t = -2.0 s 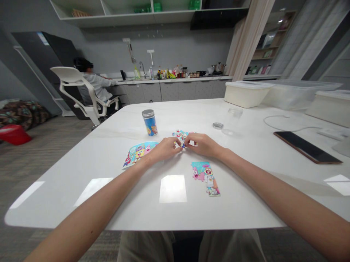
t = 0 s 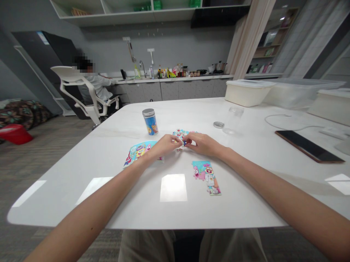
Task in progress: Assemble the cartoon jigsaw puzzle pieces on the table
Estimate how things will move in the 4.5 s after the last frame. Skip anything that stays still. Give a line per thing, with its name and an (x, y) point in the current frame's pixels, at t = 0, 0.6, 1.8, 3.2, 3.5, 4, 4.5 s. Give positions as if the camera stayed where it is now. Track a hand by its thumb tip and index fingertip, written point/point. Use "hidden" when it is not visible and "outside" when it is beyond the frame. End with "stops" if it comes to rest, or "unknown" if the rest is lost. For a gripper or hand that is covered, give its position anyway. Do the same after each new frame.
dark blue puzzle piece: (185, 143) (187, 142) (188, 143) hidden hidden (192, 144) (192, 144)
left hand: (181, 144)/(183, 147) (178, 144)/(179, 144) (177, 152)/(178, 151) (181, 150)/(181, 150) (182, 148)/(181, 150) (183, 150)/(181, 150) (180, 151)/(180, 153)
right hand: (186, 145)/(182, 143) (188, 143)/(186, 141) (190, 143)/(188, 145) (185, 146)/(186, 149) (187, 144)/(187, 146) (194, 139)/(193, 141) (204, 134)/(201, 135)

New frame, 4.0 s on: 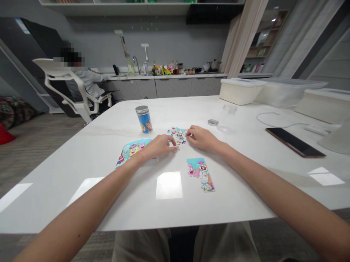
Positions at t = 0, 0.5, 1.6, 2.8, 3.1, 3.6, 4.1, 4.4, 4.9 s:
left hand: (177, 148)/(176, 148) (174, 149)/(175, 151) (168, 144)/(170, 143) (171, 146)/(173, 143) (172, 146)/(174, 143) (172, 147)/(175, 144) (168, 143)/(167, 141) (168, 143)/(167, 142) (169, 144)/(172, 142)
right hand: (189, 137)/(188, 138) (198, 132)/(196, 133) (201, 137)/(195, 137) (205, 135)/(194, 139) (206, 137)/(193, 138) (205, 138)/(192, 140) (201, 134)/(192, 137) (198, 135)/(189, 136) (194, 135)/(188, 136)

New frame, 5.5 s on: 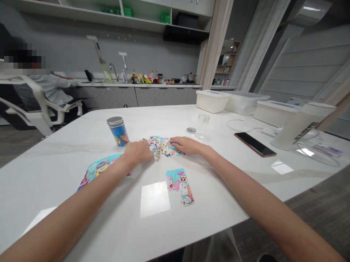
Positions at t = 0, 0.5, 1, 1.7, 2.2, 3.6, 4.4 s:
left hand: (149, 151)/(145, 145) (154, 150)/(153, 142) (153, 148)/(153, 143) (147, 143)/(148, 138) (149, 142)/(152, 138) (161, 160)/(159, 163) (162, 160)/(159, 163)
right hand: (172, 145)/(168, 146) (173, 144)/(170, 145) (173, 144)/(170, 145) (173, 145)/(170, 146) (175, 142)/(172, 142) (181, 146)/(182, 147) (177, 147)/(180, 147)

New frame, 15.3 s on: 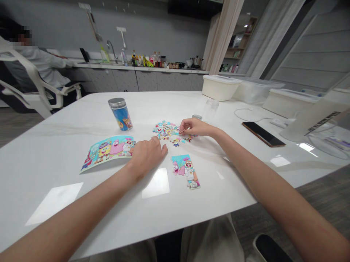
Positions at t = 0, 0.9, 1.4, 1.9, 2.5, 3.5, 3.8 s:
right hand: (182, 134)/(181, 132) (179, 131)/(182, 136) (179, 130)/(180, 135) (180, 133)/(182, 133) (182, 136)/(178, 133) (182, 127)/(176, 122) (180, 126)/(175, 121)

